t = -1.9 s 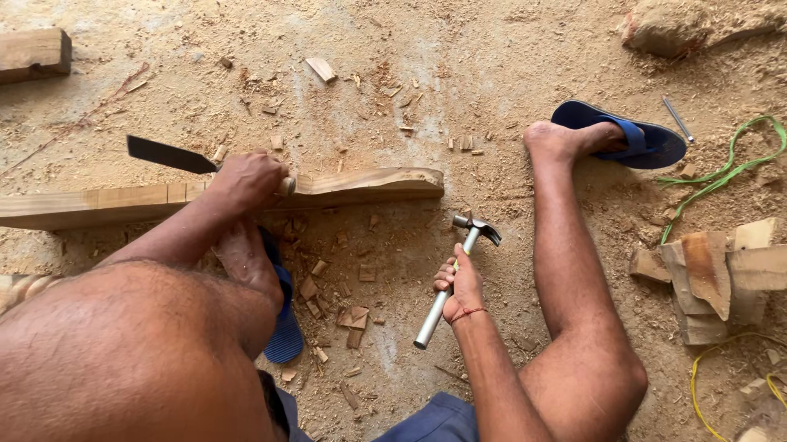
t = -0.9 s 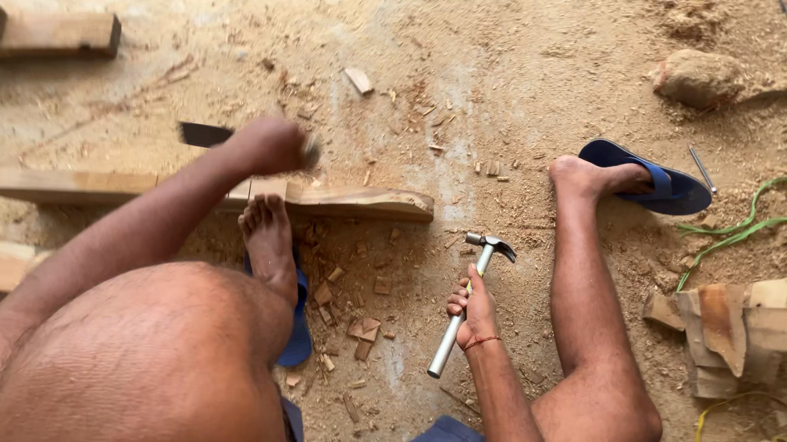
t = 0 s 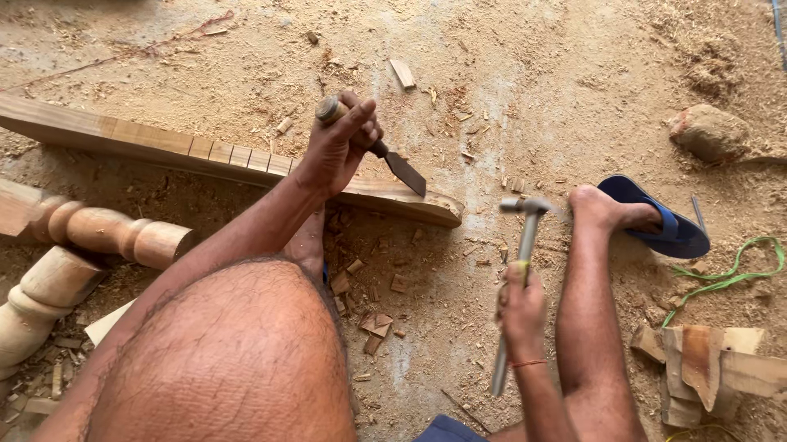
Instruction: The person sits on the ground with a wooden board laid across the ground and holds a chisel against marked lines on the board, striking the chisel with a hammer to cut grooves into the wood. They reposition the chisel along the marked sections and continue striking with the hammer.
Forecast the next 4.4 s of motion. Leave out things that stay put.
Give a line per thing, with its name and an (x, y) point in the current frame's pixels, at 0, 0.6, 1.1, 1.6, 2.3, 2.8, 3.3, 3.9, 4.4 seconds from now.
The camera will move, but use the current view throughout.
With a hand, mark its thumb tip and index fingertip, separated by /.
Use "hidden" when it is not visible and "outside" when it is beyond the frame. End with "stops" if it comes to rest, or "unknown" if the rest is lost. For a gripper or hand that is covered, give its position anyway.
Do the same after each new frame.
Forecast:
steel claw hammer: (521, 270) (461, 109) (343, 88) (308, 107) (312, 97) (563, 261) (561, 296) (563, 294) (561, 288)
wooden-handled chisel: (375, 147) (364, 153) (368, 160) (369, 162) (364, 157) (393, 82) (497, 186) (481, 195) (477, 197)
left hand: (369, 108)/(356, 115) (349, 121)/(337, 131) (365, 136)/(358, 140) (363, 139)/(369, 131) (352, 125)/(358, 124) outside/(411, 9) (569, 209)/(555, 199) (529, 218)/(521, 211) (523, 220)/(520, 213)
right hand: (513, 264)/(502, 283) (470, 142)/(477, 165) (375, 115)/(399, 129) (334, 126)/(376, 139) (349, 125)/(369, 139) (564, 250)/(544, 265) (576, 285)/(547, 289) (575, 285)/(547, 287) (570, 281)/(542, 289)

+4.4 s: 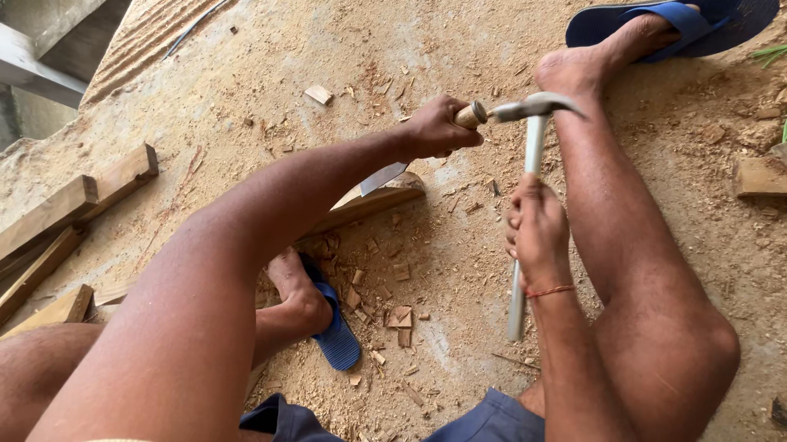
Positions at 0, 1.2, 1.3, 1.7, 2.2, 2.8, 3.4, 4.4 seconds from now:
steel claw hammer: (530, 190) (539, 184) (513, 191) (523, 184) (532, 180) (527, 166) (506, 191) (500, 230)
wooden-handled chisel: (418, 151) (416, 151) (411, 149) (388, 143) (409, 141) (414, 150) (400, 158) hidden
left hand: (477, 141)/(476, 135) (473, 140)/(472, 129) (468, 136)/(470, 124) (441, 122)/(440, 124) (464, 120)/(456, 119) (468, 135)/(472, 127) (452, 144)/(460, 137) (255, 363)/(245, 344)
right hand: (532, 178)/(513, 202) (530, 178)/(508, 197) (516, 180)/(498, 200) (522, 179)/(502, 196) (531, 173)/(513, 195) (533, 163)/(514, 190) (505, 178)/(490, 202) (479, 208)/(514, 209)

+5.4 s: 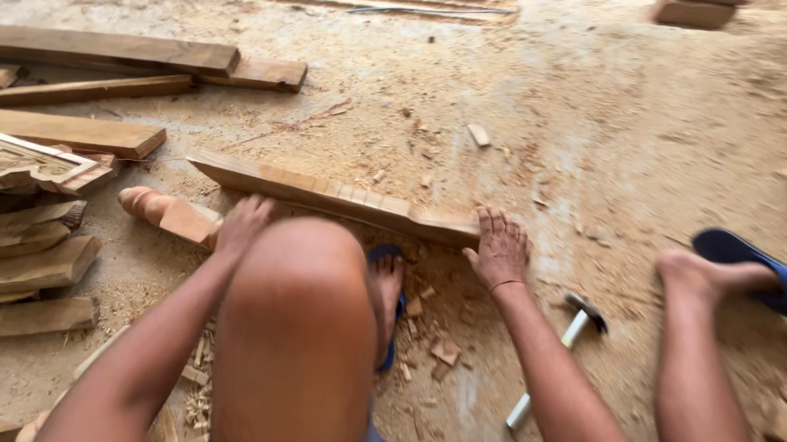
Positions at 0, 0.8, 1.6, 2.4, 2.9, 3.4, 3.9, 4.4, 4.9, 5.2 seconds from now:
steel claw hammer: (561, 346) (561, 346) (552, 354) (538, 356) (539, 355) (532, 355) (525, 364) stops
wooden-handled chisel: hidden hidden hidden hidden hidden (236, 374) (422, 120) (500, 182) (510, 179) (500, 176)
long notched wooden board: (344, 200) (465, 194) (481, 225) stops
left hand: (274, 239)/(272, 196) (404, 222)/(406, 205) (393, 237)/(404, 213) (333, 391)/(325, 354) (295, 415)/(282, 379) (253, 326)/(241, 310) (461, 70)/(450, 88) (561, 174)/(542, 171) (553, 161)/(547, 154) (562, 167)/(548, 156)
right hand: (470, 249)/(481, 214) (584, 258)/(603, 259) (525, 368)/(538, 374) (520, 351)/(525, 367) (516, 355)/(522, 366) (510, 360)/(524, 370) (507, 377)/(510, 394) (509, 385)/(515, 395) stops

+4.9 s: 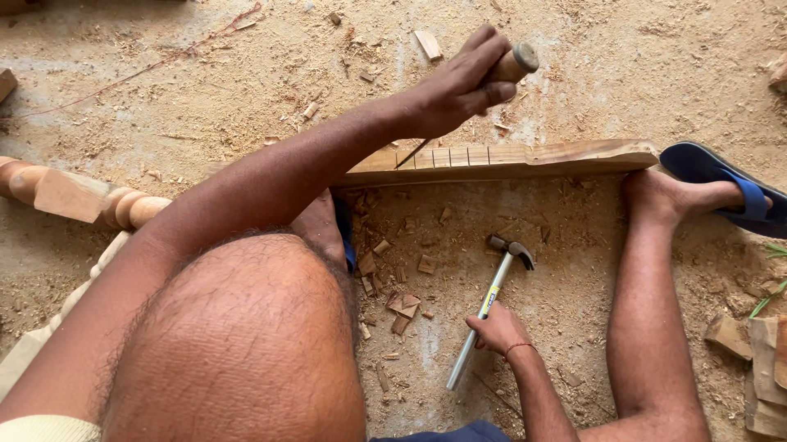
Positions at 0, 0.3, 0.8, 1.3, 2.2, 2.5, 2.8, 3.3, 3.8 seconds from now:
steel claw hammer: (488, 301) (488, 302) (489, 302) (490, 301) (595, 232) (656, 197) (608, 163) (634, 160) (664, 168)
wooden-handled chisel: (462, 110) (450, 109) (454, 114) (451, 118) (457, 122) (461, 124) (463, 124) (468, 125) (472, 130)
left hand: (513, 85)/(507, 74) (524, 93)/(508, 77) (529, 96)/(501, 103) (525, 101)/(502, 104) (529, 113)/(512, 108) (532, 115)/(516, 109) (533, 114)/(523, 108) (539, 119)/(530, 112) (539, 128)/(531, 118)
right hand: (474, 321)/(480, 327) (474, 321)/(479, 326) (475, 322)/(480, 325) (474, 322)/(480, 327) (553, 258)/(542, 257) (616, 236)/(577, 236) (593, 193)/(570, 207) (646, 185)/(602, 199) (648, 187)/(607, 202)

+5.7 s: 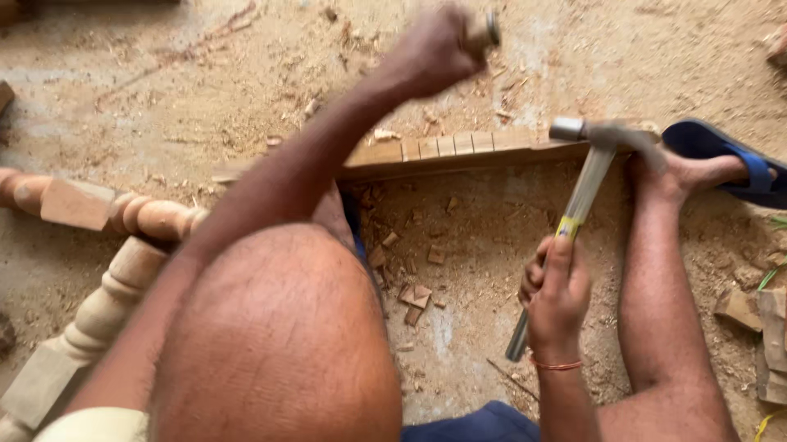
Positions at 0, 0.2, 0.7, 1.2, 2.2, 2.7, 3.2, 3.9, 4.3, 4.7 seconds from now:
steel claw hammer: (572, 219) (539, 264) (537, 263) (577, 211) (611, 136) (593, 141) (569, 139) (590, 139) (589, 219) (541, 254)
wooden-handled chisel: (437, 71) (423, 69) (442, 100) (446, 105) (464, 109) (460, 109) (451, 108) (448, 112) (457, 72) (437, 101)
left hand: (489, 59)/(474, 64) (491, 20)/(472, 33) (513, 74)/(484, 87) (515, 85)/(492, 90) (531, 91)/(515, 88) (527, 92)/(511, 87) (516, 88)/(497, 83) (508, 91)/(485, 91) (491, 60)/(488, 62) (498, 68)/(478, 77)
right hand: (749, 153)/(680, 132) (778, 155)/(689, 121) (758, 163)/(678, 126) (621, 195)/(582, 191) (610, 149)/(580, 169) (600, 140)/(573, 169) (588, 142)/(562, 168) (582, 148)/(558, 167) (572, 236)/(542, 250) (535, 268)/(517, 281)

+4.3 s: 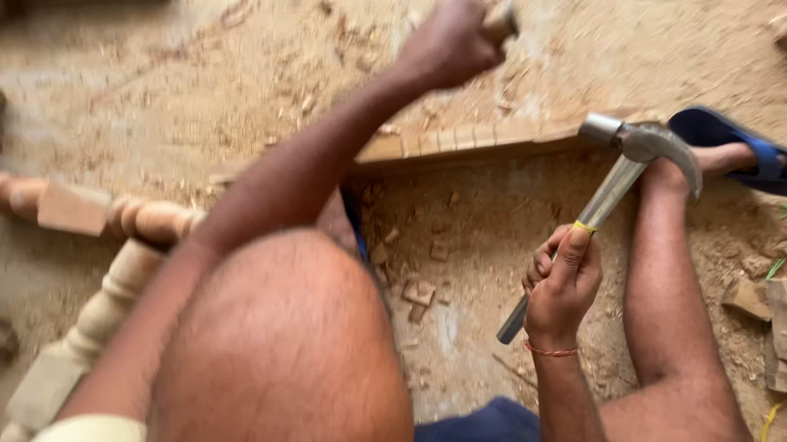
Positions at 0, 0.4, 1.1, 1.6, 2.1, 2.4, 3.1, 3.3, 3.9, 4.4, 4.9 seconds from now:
steel claw hammer: (593, 212) (544, 248) (580, 182) (564, 150) (556, 125) (555, 117) (514, 102) (524, 113) (542, 119) (601, 161) (555, 230)
wooden-handled chisel: (455, 64) (436, 94) (419, 107) (418, 103) (411, 102) (412, 103) (413, 102) (424, 103) (439, 96) (462, 99) (445, 98)
left hand: (490, 51)/(487, 53) (497, 59)/(477, 69) (472, 76)/(446, 91) (473, 71)/(446, 87) (458, 68)/(436, 88) (460, 72)/(440, 88) (462, 69)/(442, 83) (475, 71)/(457, 80) (495, 65)/(478, 68) (521, 84)/(515, 84) (506, 65)/(485, 69)
right hand: (575, 230)/(546, 244) (538, 262)/(520, 275) (549, 220)/(530, 230) (543, 192)/(534, 202) (539, 169)/(528, 182) (536, 167)/(528, 180) (513, 139)/(519, 156) (527, 139)/(530, 150) (558, 134)/(549, 152) (588, 177)/(561, 207) (552, 236)/(533, 257)

